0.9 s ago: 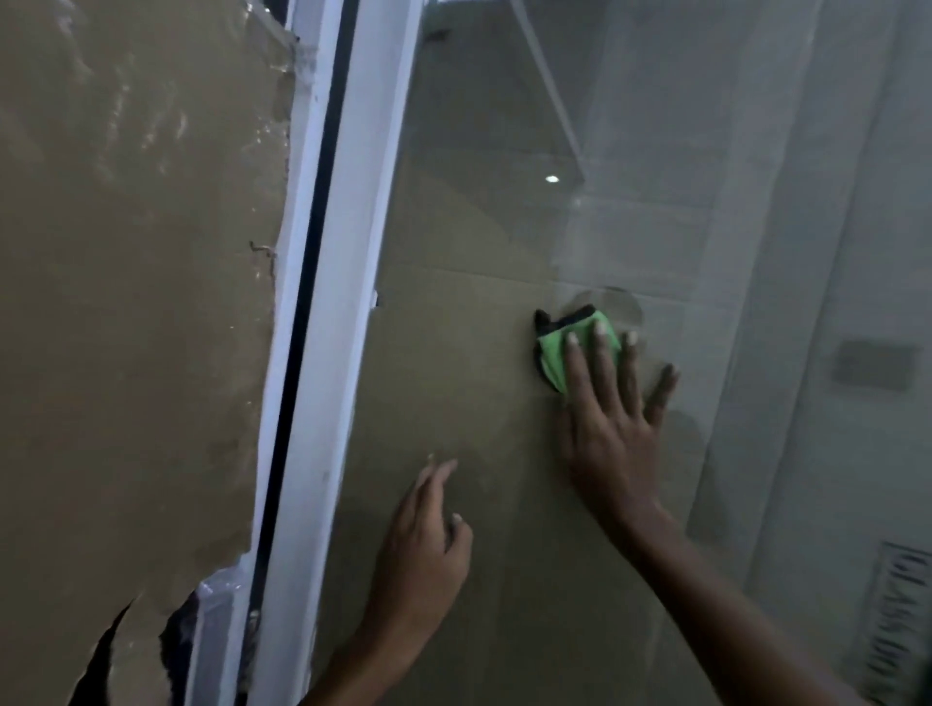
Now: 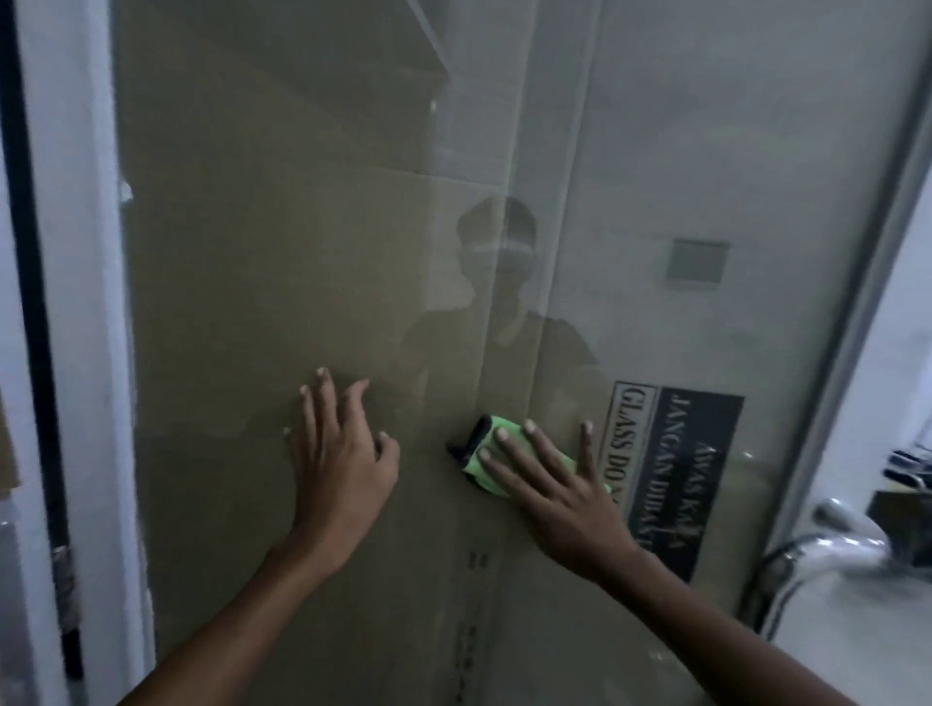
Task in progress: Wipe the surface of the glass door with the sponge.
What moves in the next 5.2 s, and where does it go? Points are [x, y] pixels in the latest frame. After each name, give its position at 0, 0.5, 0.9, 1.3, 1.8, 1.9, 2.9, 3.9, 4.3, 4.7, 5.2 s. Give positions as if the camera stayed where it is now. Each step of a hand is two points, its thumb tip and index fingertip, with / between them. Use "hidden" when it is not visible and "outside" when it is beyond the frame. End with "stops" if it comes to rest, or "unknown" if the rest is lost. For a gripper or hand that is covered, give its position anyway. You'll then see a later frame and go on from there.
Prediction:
green cleaning cloth with black trim: [510, 459] [730, 482] [626, 429] [528, 416] [406, 576] [364, 515] [212, 471] outside outside outside outside
left hand: [379, 444]/[363, 389] [489, 464]/[482, 391] [477, 475]/[482, 390] [420, 447]/[424, 385] [229, 492]/[229, 445] [211, 495]/[211, 446] [87, 496]/[88, 457] [402, 705]/[378, 659] outside outside outside/[432, 702]
right hand: [527, 487]/[493, 446] [682, 490]/[749, 469] [595, 470]/[626, 412] [513, 454]/[523, 397] [408, 592]/[364, 581] [369, 532]/[318, 516] [221, 495]/[164, 461] outside/[361, 661] outside/[459, 695] outside outside

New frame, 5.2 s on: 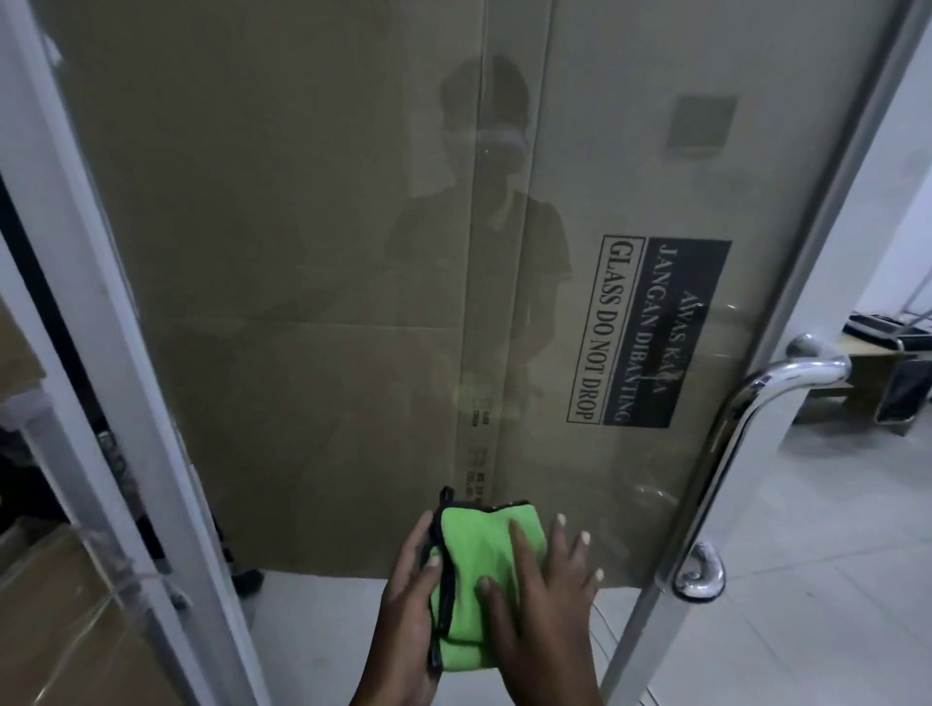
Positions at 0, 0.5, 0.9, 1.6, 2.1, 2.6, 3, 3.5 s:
green cleaning cloth with black trim: [486, 585] [469, 598] [474, 615] [509, 606] [520, 674] outside outside outside
left hand: [443, 560]/[445, 516] [448, 566]/[460, 529] [457, 564]/[477, 571] [494, 589]/[488, 561] [491, 616]/[485, 609] outside outside outside
right hand: [481, 574]/[502, 545] [503, 600]/[479, 551] [472, 632]/[456, 579] [507, 651]/[506, 618] [534, 691]/[523, 675] outside outside outside

